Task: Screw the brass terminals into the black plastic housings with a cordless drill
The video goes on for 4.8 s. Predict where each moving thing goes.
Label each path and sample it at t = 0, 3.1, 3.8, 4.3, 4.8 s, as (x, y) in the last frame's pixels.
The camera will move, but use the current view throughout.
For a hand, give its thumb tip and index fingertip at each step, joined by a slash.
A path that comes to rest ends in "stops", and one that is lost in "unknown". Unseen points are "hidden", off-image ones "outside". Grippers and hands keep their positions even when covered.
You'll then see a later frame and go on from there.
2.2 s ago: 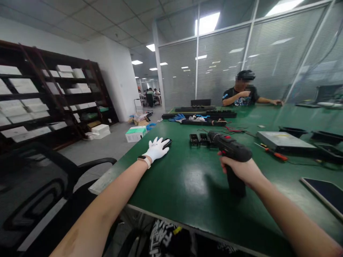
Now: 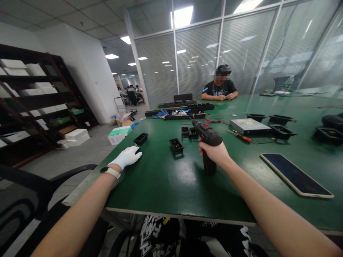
black cordless drill: (208, 136) (193, 150) (195, 149) (195, 144) (194, 148)
black plastic housing: (176, 147) (167, 136) (168, 137) (169, 136) (172, 138)
left hand: (141, 152)/(140, 149) (158, 124)/(171, 126) (160, 124)/(171, 127) (160, 125)/(171, 128) (170, 126)/(172, 132)
right hand: (199, 146)/(199, 142) (196, 163)/(199, 160) (194, 163)/(199, 160) (189, 159)/(192, 158) (193, 163)/(198, 163)

